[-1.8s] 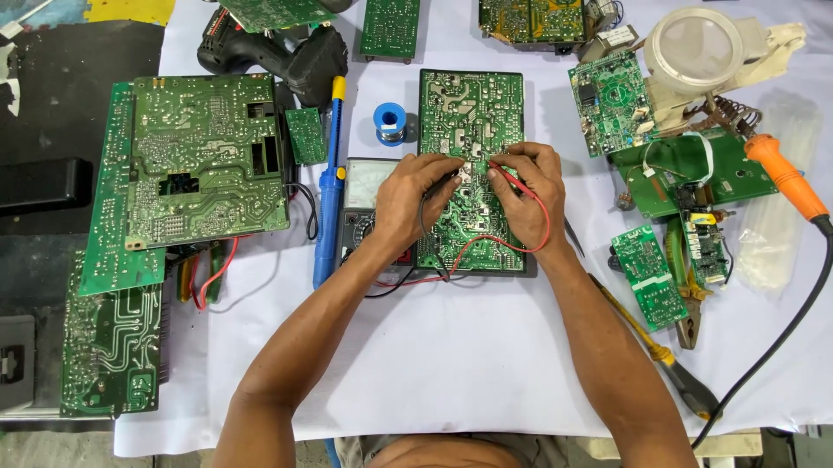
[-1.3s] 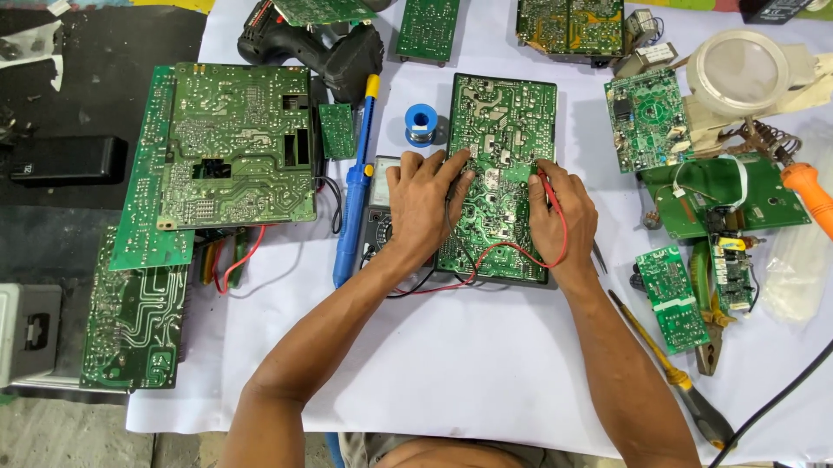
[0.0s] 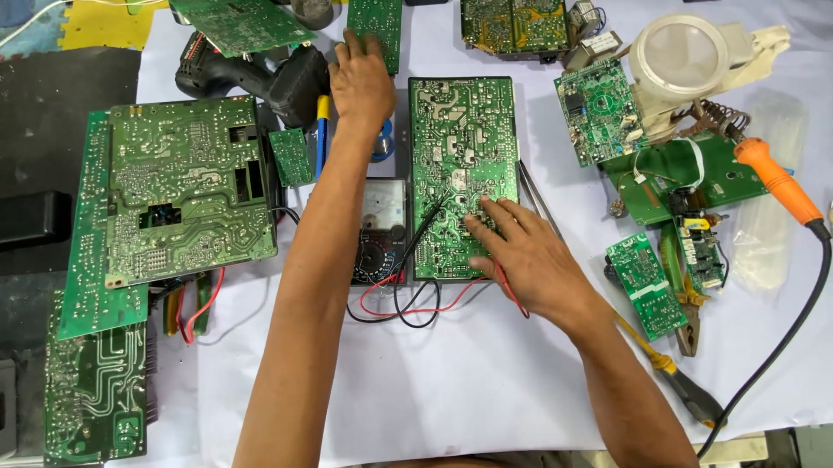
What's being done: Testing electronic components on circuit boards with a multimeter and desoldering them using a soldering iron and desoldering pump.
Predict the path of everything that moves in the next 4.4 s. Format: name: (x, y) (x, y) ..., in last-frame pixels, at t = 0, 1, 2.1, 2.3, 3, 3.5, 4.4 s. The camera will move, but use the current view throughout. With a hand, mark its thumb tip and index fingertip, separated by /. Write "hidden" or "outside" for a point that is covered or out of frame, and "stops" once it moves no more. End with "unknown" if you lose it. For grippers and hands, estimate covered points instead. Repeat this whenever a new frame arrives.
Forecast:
large green circuit board with black rim: (463, 178) (430, 119) (441, 97) stops
small rectangular green circuit board: (375, 26) (475, 211) (427, 200) (426, 200) (461, 220) stops
red multimeter probe: (505, 279) (502, 274) (484, 244) (525, 294) (522, 273) (511, 235) (499, 235)
black multimeter probe: (428, 221) (428, 221) (482, 198) (501, 238) (437, 240) (430, 236) (425, 235)
left hand: (377, 78)/(366, 35) (429, 270)/(454, 236) (401, 244)/(413, 218) (406, 247)/(419, 221) (456, 231)/(463, 209) (447, 232)/(458, 216) (449, 226)/(449, 211)
right hand: (472, 261)/(470, 220) (454, 219)/(433, 188) (471, 202)/(466, 200) (492, 265)/(489, 249) (506, 257)/(485, 211) (478, 223)/(476, 213) (477, 222)/(473, 211)

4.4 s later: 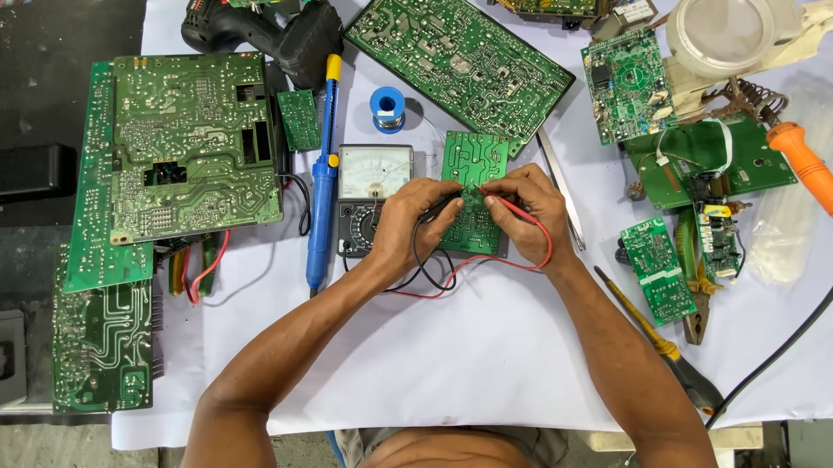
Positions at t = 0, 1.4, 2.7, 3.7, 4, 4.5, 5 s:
red multimeter probe: (515, 209) (503, 226) (574, 190) (585, 182) (586, 191) (570, 205) (558, 202)
black multimeter probe: (436, 208) (442, 224) (432, 241) (432, 241) (432, 241) (432, 241) (448, 239)
left hand: (461, 200)/(462, 184) (459, 211)/(471, 183) (483, 52)/(476, 49) outside outside (460, 163)/(452, 149) (453, 248)/(441, 245)
right hand: (490, 197)/(487, 186) (476, 216)/(478, 203) (496, 196)/(499, 185) (507, 198)/(503, 187) (505, 202)/(502, 189) (495, 203)/(495, 189) (495, 201)/(495, 189)

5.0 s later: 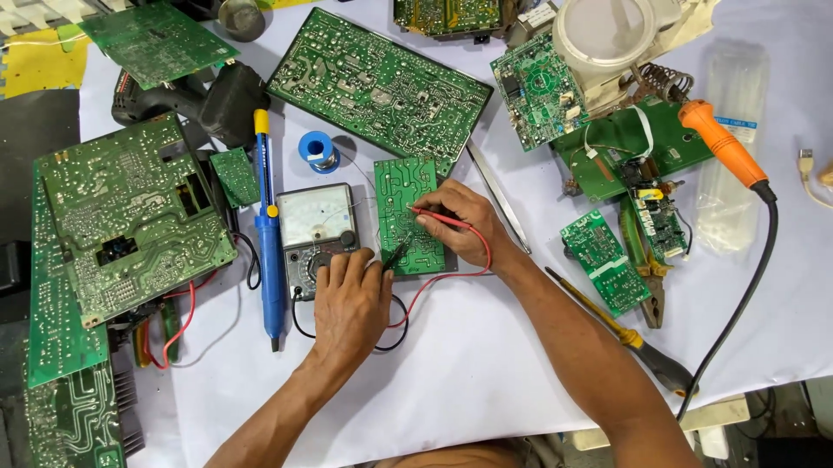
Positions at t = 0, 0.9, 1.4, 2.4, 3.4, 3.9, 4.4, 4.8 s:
red multimeter probe: (441, 218) (446, 235) (451, 221) (450, 227) (448, 229) stops
black multimeter probe: (393, 257) (388, 246) (381, 241) (385, 253) (372, 252) stops
left hand: (389, 269)/(379, 267) (401, 238)/(404, 214) (393, 231)/(400, 212) (395, 254)/(403, 235) (387, 247)/(390, 238) stops
right hand: (418, 218)/(416, 206) (421, 222)/(413, 193) (424, 217)/(424, 205) (427, 226)/(425, 215) (426, 226)/(427, 219) (427, 233)/(426, 227) stops

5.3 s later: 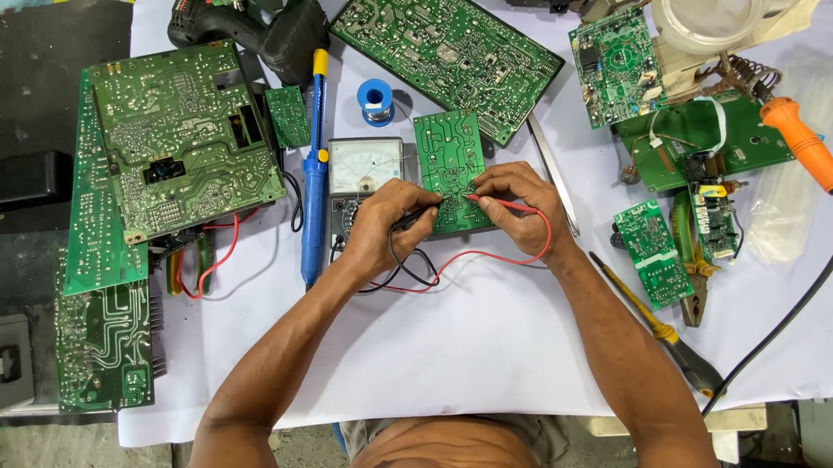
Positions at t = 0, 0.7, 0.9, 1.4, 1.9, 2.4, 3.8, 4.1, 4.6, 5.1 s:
left hand: (433, 212)/(440, 200) (432, 220)/(439, 208) (430, 214)/(439, 202) (430, 217)/(435, 206) (428, 217)/(435, 203) (431, 216)/(438, 202) (443, 213)/(451, 200) (444, 215)/(452, 203) (448, 212)/(456, 202) (450, 210)/(457, 197)

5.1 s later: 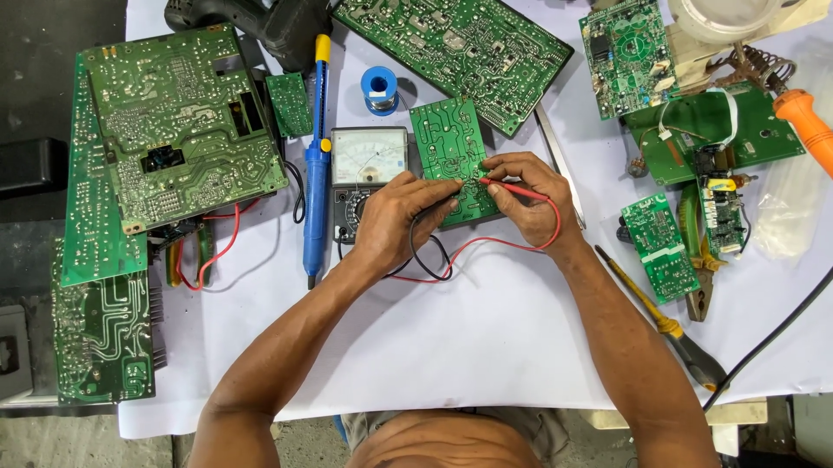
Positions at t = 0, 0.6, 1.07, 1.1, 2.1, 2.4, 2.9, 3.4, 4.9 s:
red multimeter probe: (514, 189) (515, 188) (518, 192) (517, 192) (526, 192) (524, 190) (523, 190) (515, 192) (491, 247)
black multimeter probe: (432, 208) (432, 208) (430, 210) (430, 211) (433, 217) (432, 217) (431, 217) (424, 215) (428, 236)
left hand: (455, 202)/(463, 188) (453, 201)/(462, 190) (453, 207)/(462, 196) (453, 207)/(462, 196) (459, 214)/(470, 202) (457, 212)/(468, 201) (453, 209)/(463, 200) (449, 209)/(456, 196) (447, 223)/(456, 208)
right hand: (491, 184)/(493, 177) (490, 185)/(493, 177) (492, 189)/(493, 183) (492, 190)/(493, 184) (502, 192)/(502, 187) (502, 191)/(501, 188) (499, 192)/(500, 186) (489, 192)/(491, 185) (465, 227)/(462, 206)

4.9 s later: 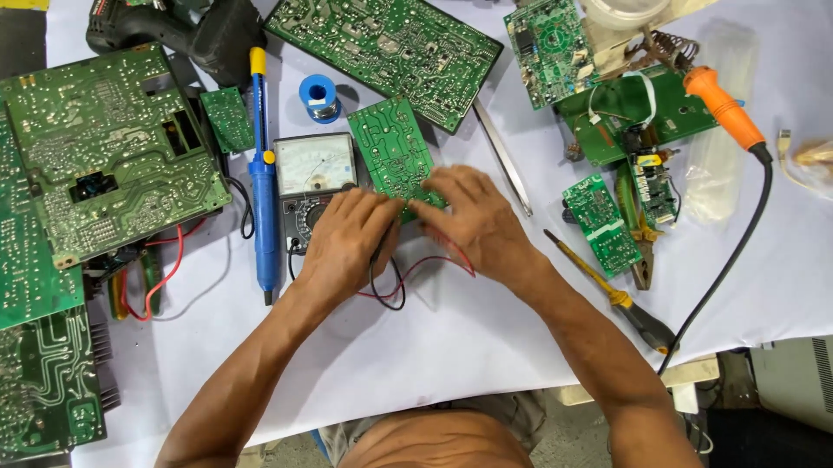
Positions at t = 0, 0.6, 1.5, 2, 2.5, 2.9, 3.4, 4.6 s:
black multimeter probe: (387, 238) (405, 275) (405, 275) (405, 275) (405, 275) (405, 275) (405, 275) hidden
blue desoldering pump with yellow cap: (263, 173) (259, 169) (300, 198) (420, 269) (363, 200) (228, 103) (303, 105) (417, 241)
orange-handled soldering iron: (718, 103) (698, 92) (609, 137) (514, 170) (598, 165) (491, 219) (492, 222) (661, 156)
left hand: (398, 221)/(406, 206) (296, 216)/(250, 191) (293, 235)/(276, 211) (407, 267)/(399, 270) (379, 240)/(386, 184) (189, 124)/(234, 54) (284, 121)/(311, 80) (419, 256)/(412, 239)
right hand: (417, 224)/(412, 203) (723, 115)/(730, 87) (616, 144)/(617, 111) (540, 192)/(514, 149) (598, 154)/(601, 137) (475, 207)/(472, 200) (475, 212)/(473, 205) (692, 184)/(678, 132)

